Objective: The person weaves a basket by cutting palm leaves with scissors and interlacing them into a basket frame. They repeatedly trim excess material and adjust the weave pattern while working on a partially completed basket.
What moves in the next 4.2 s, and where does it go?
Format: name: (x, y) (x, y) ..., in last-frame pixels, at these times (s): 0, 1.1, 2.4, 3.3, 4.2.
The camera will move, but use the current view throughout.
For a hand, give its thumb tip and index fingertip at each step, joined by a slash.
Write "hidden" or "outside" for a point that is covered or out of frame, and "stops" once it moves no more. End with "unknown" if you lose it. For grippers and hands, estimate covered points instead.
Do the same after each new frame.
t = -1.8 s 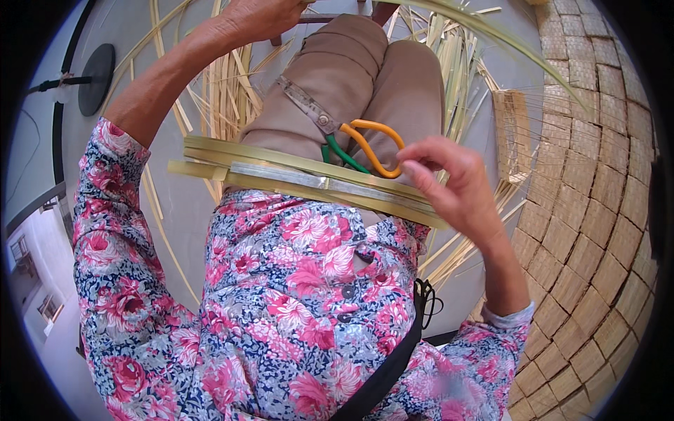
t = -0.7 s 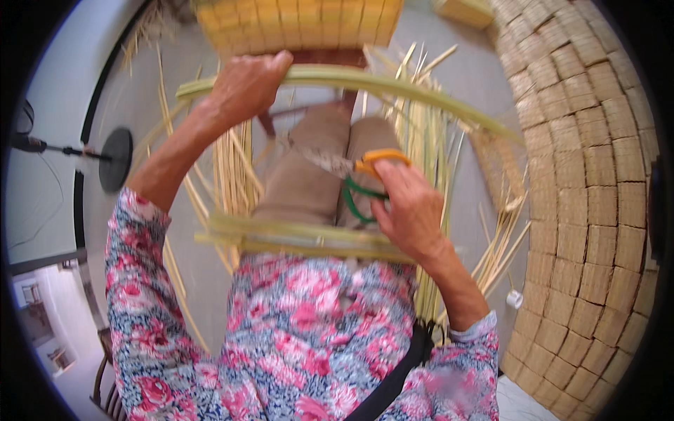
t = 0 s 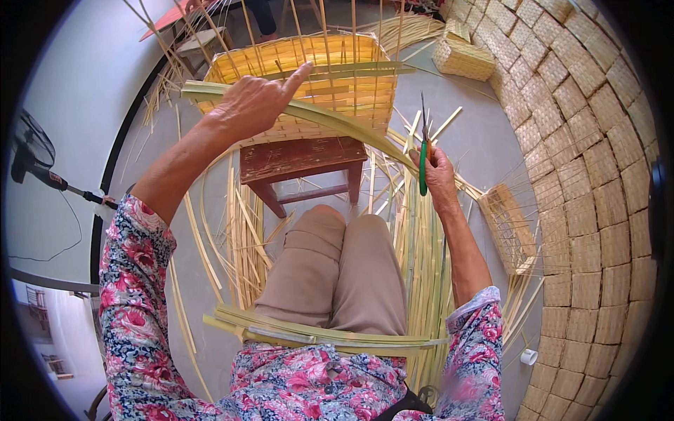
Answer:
scissors with orange and green handles: (424, 145) (413, 129) (399, 135) (314, 276) (310, 271)
bunch of long green leaf strips: (311, 113) (335, 120) (327, 123) (322, 154) (315, 205)
left hand: (268, 95)/(302, 61) (269, 101)/(305, 67) (265, 104)/(303, 71) (266, 149)/(281, 110) (309, 195)/(310, 175)
right hand: (411, 152)/(416, 151) (411, 134)/(404, 148) (388, 138)/(397, 149) (332, 300)/(340, 275) (348, 234)/(345, 241)

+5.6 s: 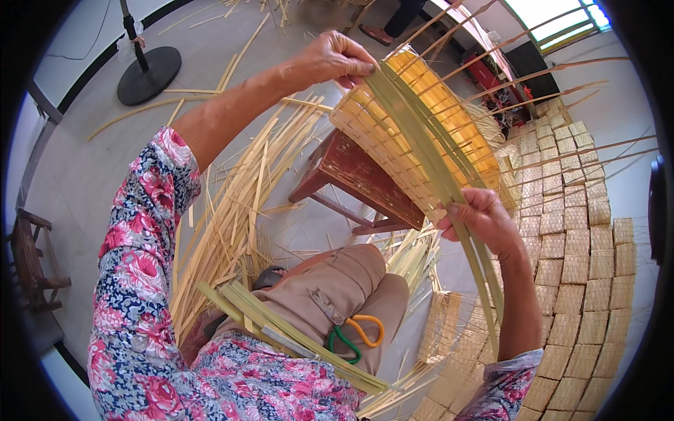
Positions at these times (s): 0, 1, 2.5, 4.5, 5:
bunch of long green leaf strips: (440, 177) (454, 151) (471, 151) (494, 182) (474, 158)
left hand: (374, 69)/(377, 68) (394, 58)/(395, 61) (357, 38)/(365, 35) unknown
right hand: (451, 204)/(443, 209) (466, 186)/(458, 187) (515, 217)/(514, 205) (512, 209)/(507, 204) (508, 224)/(505, 222)

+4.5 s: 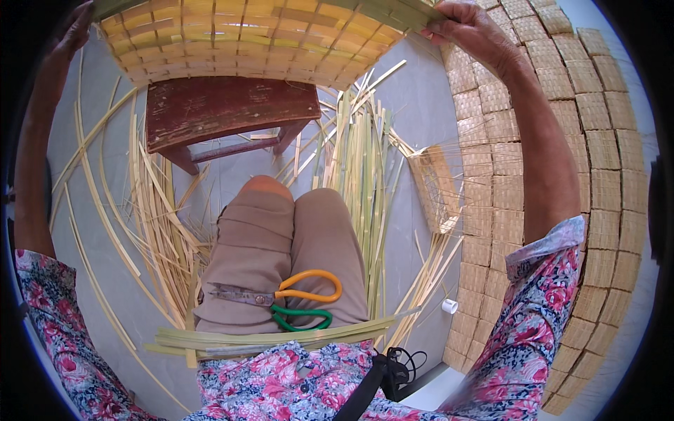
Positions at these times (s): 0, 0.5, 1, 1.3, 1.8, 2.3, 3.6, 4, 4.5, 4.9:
scissors with orange and green handles: (274, 300) (274, 300) (274, 300) (274, 300) (274, 300) (274, 300) (301, 274) (257, 312) (306, 278) (287, 274)
bunch of long green leaf strips: (384, 8) outside (228, 140) (194, 179) (195, 211) (230, 213) (234, 191) (230, 200) (226, 189) (236, 226)
right hand: (434, 29)/(422, 27) (438, 50)/(432, 50) (342, 163)/(328, 169) (292, 183)/(283, 191) (263, 204)/(263, 210) (275, 208)/(268, 187) (311, 296)/(316, 268) (271, 325)/(277, 300) (298, 299)/(300, 288) (282, 287)/(285, 280)

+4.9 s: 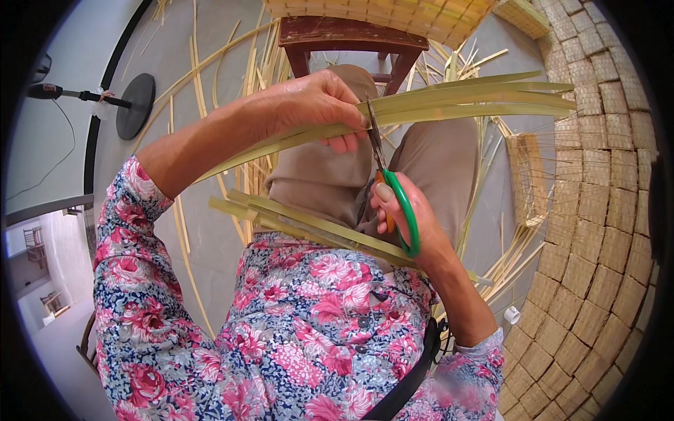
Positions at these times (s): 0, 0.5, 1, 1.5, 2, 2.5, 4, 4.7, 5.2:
scissors with orange and green handles: (382, 173) (375, 167) (367, 182) (341, 190) (353, 183) (356, 192) stops
bunch of long green leaf strips: (348, 120) (340, 123) (326, 139) (278, 158) (285, 168) (284, 172) (279, 174) (270, 173) (266, 174)
left hand: (367, 124)/(361, 135) (363, 126)/(355, 137) (354, 143)/(347, 153) (324, 150)/(318, 162) (331, 155)/(328, 169) (339, 158)/(331, 173) (310, 155)/(327, 192) (330, 164)/(306, 157) (321, 153)/(299, 154)
right hand: (374, 183)/(374, 192) (363, 176)/(367, 191) (357, 203)/(359, 205) (337, 211)/(341, 213) (343, 203)/(349, 212) (349, 212)/(360, 217) (345, 216)/(356, 217) (346, 213)/(356, 215) (342, 211)/(352, 216)

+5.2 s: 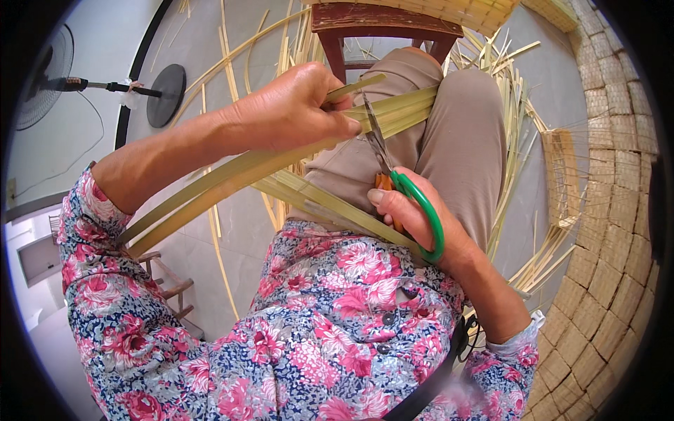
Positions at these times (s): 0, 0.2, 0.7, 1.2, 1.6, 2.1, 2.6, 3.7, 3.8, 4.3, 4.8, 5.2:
scissors with orange and green handles: (390, 173) (391, 170) (393, 175) (394, 177) (399, 171) (403, 185) (405, 171) (578, 206) (564, 233) (460, 276) (464, 273) (469, 269)
bunch of long green leaf strips: (290, 155) (293, 160) (290, 168) (290, 173) (294, 176) (285, 179) (285, 181) (271, 130) (261, 124) (262, 135) (265, 156) (195, 140)
bunch of green leaf offcuts: hidden hidden hidden hidden hidden hidden hidden (424, 136) (424, 136) (424, 136) (407, 105) (404, 47)
left hand: (351, 131)/(326, 132) (356, 133)/(334, 142) (363, 140)/(333, 150) (361, 148)/(339, 158) (363, 149)/(344, 159) (368, 152)/(348, 162) (369, 149)/(351, 160) (320, 88)/(298, 109) (316, 76)/(295, 95) (344, 84)/(337, 95) (380, 127)/(371, 135) (271, 106)/(264, 114)
right hand: (375, 197)/(387, 203) (376, 192)/(379, 199) (387, 196)/(396, 201) (377, 197)/(390, 214) (384, 189)/(392, 209) (398, 209)/(403, 215) (389, 186)/(395, 209) (558, 199)/(556, 218) (545, 230)/(539, 247) (459, 262)/(462, 256) (464, 254)/(468, 254) (543, 220)/(542, 212)

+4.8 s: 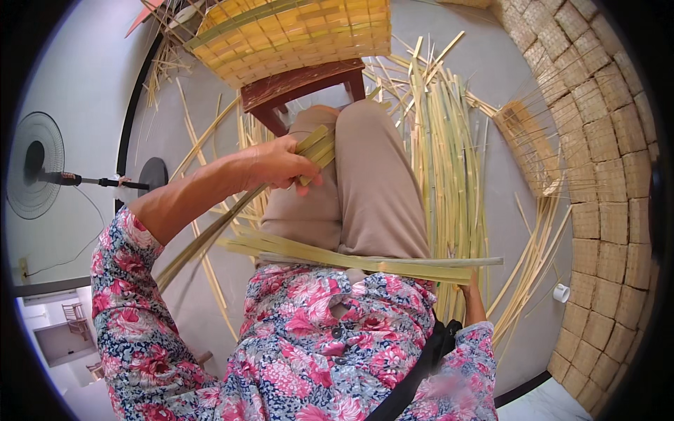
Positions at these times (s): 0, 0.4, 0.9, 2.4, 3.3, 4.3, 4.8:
bunch of long green leaf strips: (226, 219) (167, 212) (171, 244) (279, 217) (190, 129) (251, 108) (254, 106)
bunch of shorter green and pale leaf strips: (353, 262) (353, 262) (353, 262) (301, 225) (188, 130) (252, 111) (256, 106)
bunch of green leaf offcuts: (318, 147) (296, 101) (276, 233) (306, 163) (316, 196) (277, 218) (268, 206)
left hand: (317, 173)/(314, 182) (222, 176)/(219, 183) (213, 250)/(209, 254) (372, 235)/(370, 227) (197, 121)/(203, 119) (265, 130)/(260, 121) (247, 114)/(258, 90)
right hand: (452, 269)/(456, 268) (511, 206)/(509, 199) (339, 181)/(340, 169) (363, 184)/(359, 177) (402, 226)/(396, 215) (382, 243)/(368, 228) (349, 228)/(335, 211)

